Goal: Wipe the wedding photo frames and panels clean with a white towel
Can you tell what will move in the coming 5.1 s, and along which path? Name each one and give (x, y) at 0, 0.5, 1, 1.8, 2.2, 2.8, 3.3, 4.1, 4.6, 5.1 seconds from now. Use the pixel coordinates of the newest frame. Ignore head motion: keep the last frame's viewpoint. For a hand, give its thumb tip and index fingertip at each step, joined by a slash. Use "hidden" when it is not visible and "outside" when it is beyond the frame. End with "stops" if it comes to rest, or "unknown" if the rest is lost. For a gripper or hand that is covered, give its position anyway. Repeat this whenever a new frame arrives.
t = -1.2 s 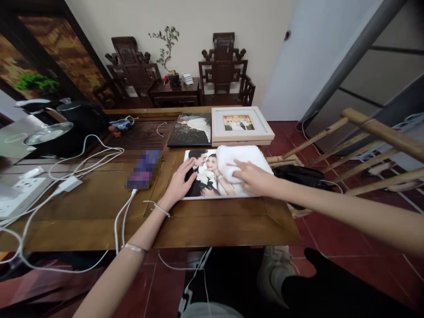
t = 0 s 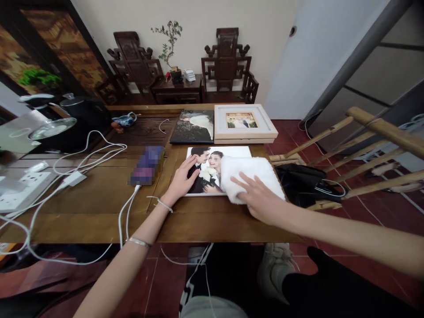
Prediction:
white folded towel: (250, 178) (238, 159) (241, 167) (221, 151) (232, 190) (217, 161) (220, 155) (223, 157) (221, 188) (217, 154)
left hand: (200, 170)/(200, 159) (199, 170)/(200, 159) (200, 170)/(201, 159) (194, 169)/(200, 157) (193, 169)/(200, 157) (194, 169)/(199, 157) (194, 169)/(199, 158) (195, 167)/(200, 157) (189, 163)/(194, 152) (198, 170)/(203, 159)
right hand: (253, 203)/(236, 200) (246, 174)/(234, 176) (247, 184)/(234, 186) (221, 163)/(213, 165) (235, 215)/(216, 213) (220, 174)/(211, 177) (219, 167)/(209, 167) (225, 171)/(213, 172) (224, 208)/(217, 214) (219, 166)/(209, 167)

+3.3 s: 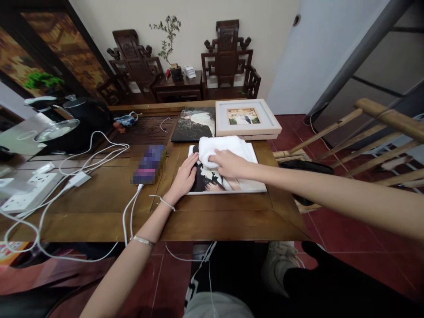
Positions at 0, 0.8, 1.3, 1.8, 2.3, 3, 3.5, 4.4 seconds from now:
white folded towel: (222, 152) (225, 155) (223, 186) (219, 152) (214, 147) (253, 187) (239, 150) (250, 184)
right hand: (221, 164)/(211, 165) (227, 169)/(215, 170) (227, 206)/(220, 213) (221, 164)/(211, 165) (221, 152)/(217, 153) (265, 213)/(245, 214) (250, 160)/(246, 158) (263, 205)/(250, 208)

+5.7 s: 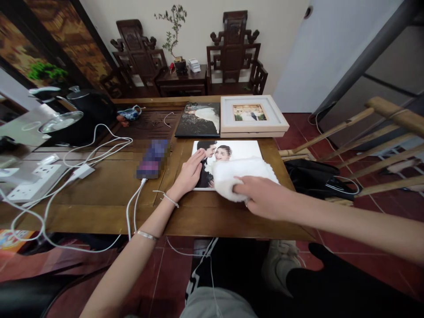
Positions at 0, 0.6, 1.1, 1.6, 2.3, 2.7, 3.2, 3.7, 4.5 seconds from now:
white folded towel: (244, 178) (235, 145) (243, 191) (235, 153) (238, 180) (239, 171) (220, 160) (241, 182) (214, 143)
left hand: (201, 163)/(208, 153) (202, 163)/(208, 153) (201, 163)/(208, 153) (201, 163)/(208, 153) (201, 164)/(208, 153) (202, 163)/(208, 153) (192, 157)/(197, 142) (200, 159)/(207, 153) (204, 165)/(208, 156)
right hand: (250, 197)/(236, 198) (230, 160)/(225, 161) (251, 220)/(230, 219) (235, 168)/(225, 169) (241, 204)/(222, 202) (243, 191)/(226, 190) (217, 181)/(205, 178) (246, 204)/(230, 207) (215, 154)/(209, 155)

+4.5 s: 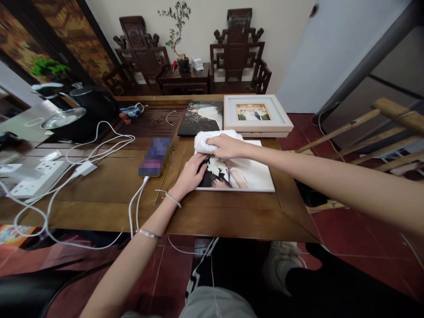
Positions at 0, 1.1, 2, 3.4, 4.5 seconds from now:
white folded towel: (217, 142) (257, 165) (264, 187) (246, 196) (238, 164)
right hand: (218, 153)/(212, 154) (265, 184)/(251, 185) (273, 217)/(253, 218) (250, 226)/(229, 222) (238, 188)/(223, 183)

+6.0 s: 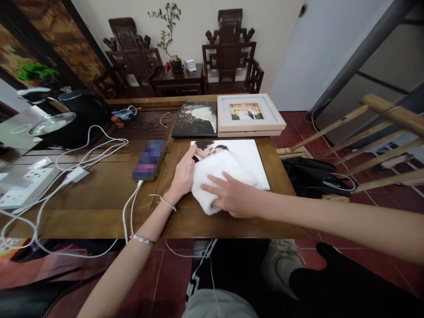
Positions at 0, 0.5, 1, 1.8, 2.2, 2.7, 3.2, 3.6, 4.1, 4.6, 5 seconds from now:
white folded towel: (223, 179) (244, 156) (209, 144) (257, 168) (251, 151) (255, 166) (254, 172) (247, 149) (256, 167) (257, 189) (244, 147)
left hand: (193, 159)/(199, 145) (205, 164)/(209, 158) stops
right hand: (224, 207)/(212, 204) (243, 172)/(233, 171) (208, 155)/(201, 157) (262, 191)/(246, 188) (255, 168)/(243, 166) (256, 187)/(242, 182) (257, 194)/(244, 192) (254, 166)/(242, 165) (257, 186)/(245, 184) (259, 212)/(243, 208) (253, 162)/(241, 163)

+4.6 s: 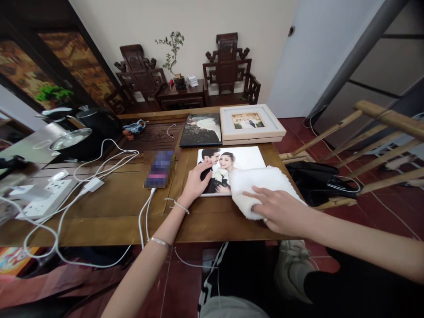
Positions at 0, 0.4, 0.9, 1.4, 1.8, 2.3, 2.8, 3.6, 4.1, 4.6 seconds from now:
white folded towel: (264, 192) (249, 153) (253, 165) (250, 174) (241, 152) (251, 194) (234, 162) (244, 184) (221, 151) (235, 150)
right hand: (268, 214)/(252, 211) (258, 167)/(247, 168) (259, 182)/(244, 182) (253, 192)/(238, 192) (236, 166)/(231, 166) (251, 221)/(234, 214) (235, 178)/(223, 177) (244, 203)/(233, 204) (217, 162)/(210, 161) (238, 165)/(232, 166)

